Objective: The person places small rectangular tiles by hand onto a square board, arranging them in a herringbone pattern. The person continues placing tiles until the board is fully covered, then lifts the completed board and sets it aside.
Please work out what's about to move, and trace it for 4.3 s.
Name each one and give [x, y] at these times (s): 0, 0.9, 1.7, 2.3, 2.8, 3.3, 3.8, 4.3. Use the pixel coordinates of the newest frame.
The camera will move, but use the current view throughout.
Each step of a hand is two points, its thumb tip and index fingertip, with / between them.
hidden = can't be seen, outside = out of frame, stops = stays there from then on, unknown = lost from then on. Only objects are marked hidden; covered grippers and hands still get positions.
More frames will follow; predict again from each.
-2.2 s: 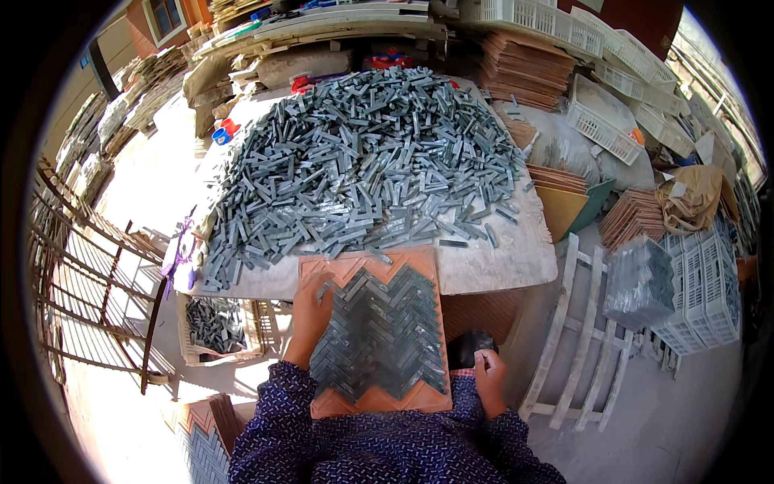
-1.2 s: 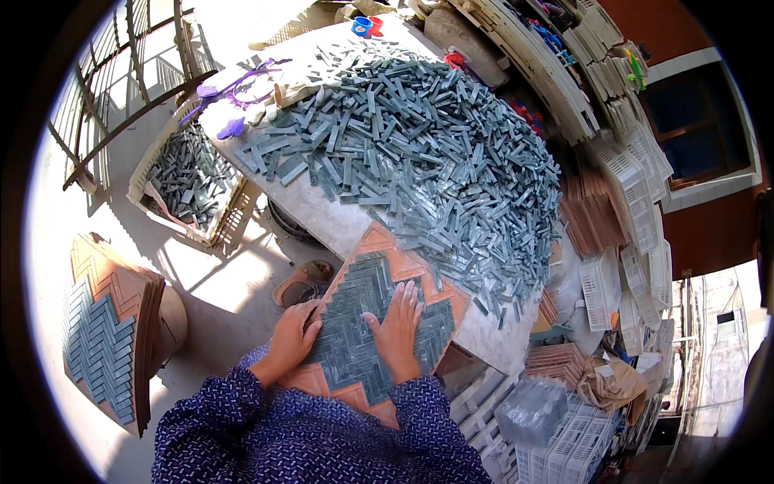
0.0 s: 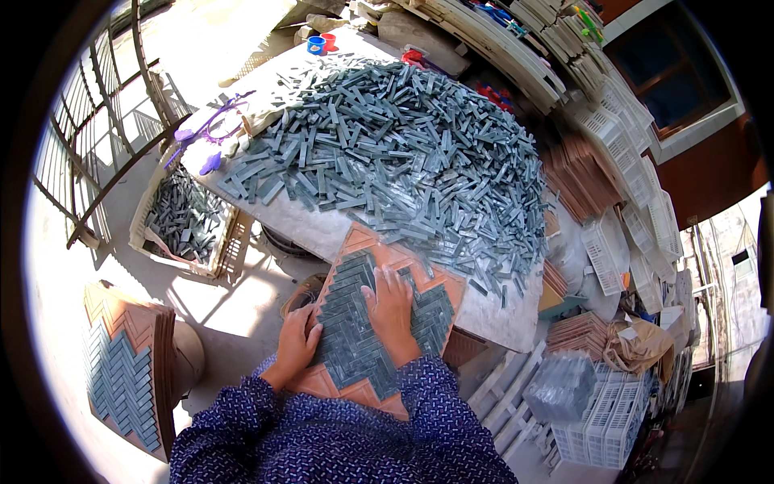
left hand: [320, 328]/[314, 306] [323, 329]/[317, 308] [325, 326]/[319, 306] [325, 326]/[318, 306] [324, 326]/[319, 307] [323, 327]/[317, 308] [340, 321]/[328, 282] [355, 298]/[352, 252]
right hand: [362, 290]/[379, 270] [383, 275]/[385, 272] [379, 284]/[382, 284] [378, 279]/[382, 281] [373, 265]/[375, 262] [360, 269]/[361, 253] [374, 317]/[385, 289] [437, 372]/[440, 362]

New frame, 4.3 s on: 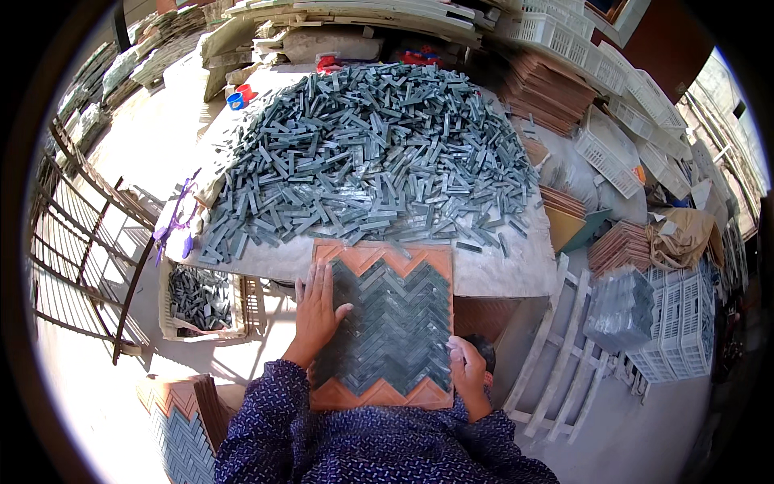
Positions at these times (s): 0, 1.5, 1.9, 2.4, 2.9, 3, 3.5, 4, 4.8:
left hand: [350, 307]/[327, 267] [414, 376]/[416, 336] [351, 291]/[325, 258] [360, 295]/[333, 259] [353, 348]/[331, 309] [352, 360]/[329, 320] [330, 380]/[306, 353] [316, 370]/[308, 355] [372, 315]/[355, 281]
right hand: [454, 349]/[455, 337] [468, 348]/[468, 337] [474, 348]/[474, 338] [475, 349]/[476, 338] [443, 361]/[454, 338] [421, 364]/[440, 332] [428, 364]/[454, 335] [451, 355]/[463, 336] [406, 257]/[406, 240]

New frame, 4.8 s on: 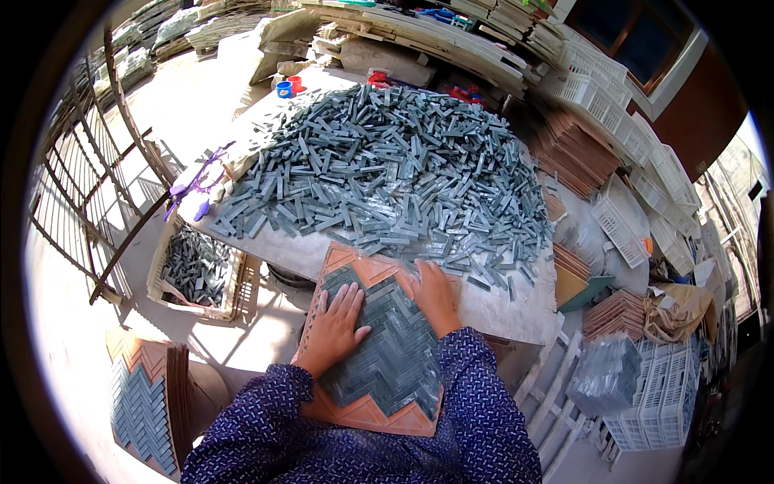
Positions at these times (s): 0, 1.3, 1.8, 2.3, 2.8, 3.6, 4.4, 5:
orange board filled with gray herringbone tiles: [379, 340] [380, 339] [375, 342] [373, 342] [372, 344] [362, 345] stops
empty orange herringbone mold board: [498, 348] [498, 348] [498, 348] [498, 348] [498, 348] [458, 352] stops
left hand: [367, 329]/[358, 291] [372, 330]/[360, 292] [348, 377]/[349, 342] [301, 387]/[291, 371] [341, 397]/[325, 351] [349, 396]/[353, 352] [358, 393]/[358, 352] [353, 391]/[354, 349]
right hand: [412, 280]/[416, 263] [498, 369]/[500, 363] [487, 389]/[485, 385] [487, 387]/[485, 384] [484, 388]/[480, 386] [458, 350]/[464, 337] [465, 345]/[468, 337] [458, 353]/[465, 337]

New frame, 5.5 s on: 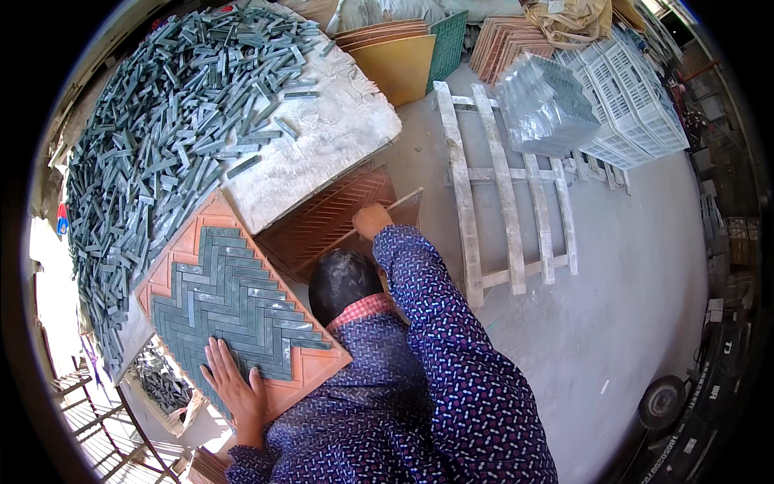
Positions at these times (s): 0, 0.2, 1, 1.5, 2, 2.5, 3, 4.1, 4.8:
orange board filled with gray herringbone tiles: [232, 315] [233, 313] [227, 342] [216, 372] [216, 372] hidden hidden hidden hidden
empty orange herringbone mold board: [363, 232] [390, 235] [589, 303] [126, 416] [46, 296] [196, 369] [225, 337] [228, 339] [240, 324]
left hand: [251, 368]/[218, 340] [249, 365]/[216, 336] [246, 362]/[239, 316] [200, 396]/[206, 335] [105, 389]/[151, 344] [174, 377]/[177, 347] [205, 359]/[211, 361] [220, 370]/[190, 356] [174, 321]/[191, 306]
right hand: [362, 229]/[363, 225] [397, 216]/[398, 215] [577, 289]/[580, 274] [471, 286]/[494, 203] [305, 284]/[302, 169] [270, 251]/[255, 230] [297, 258]/[280, 244] [287, 271]/[282, 234] [278, 244]/[282, 249]

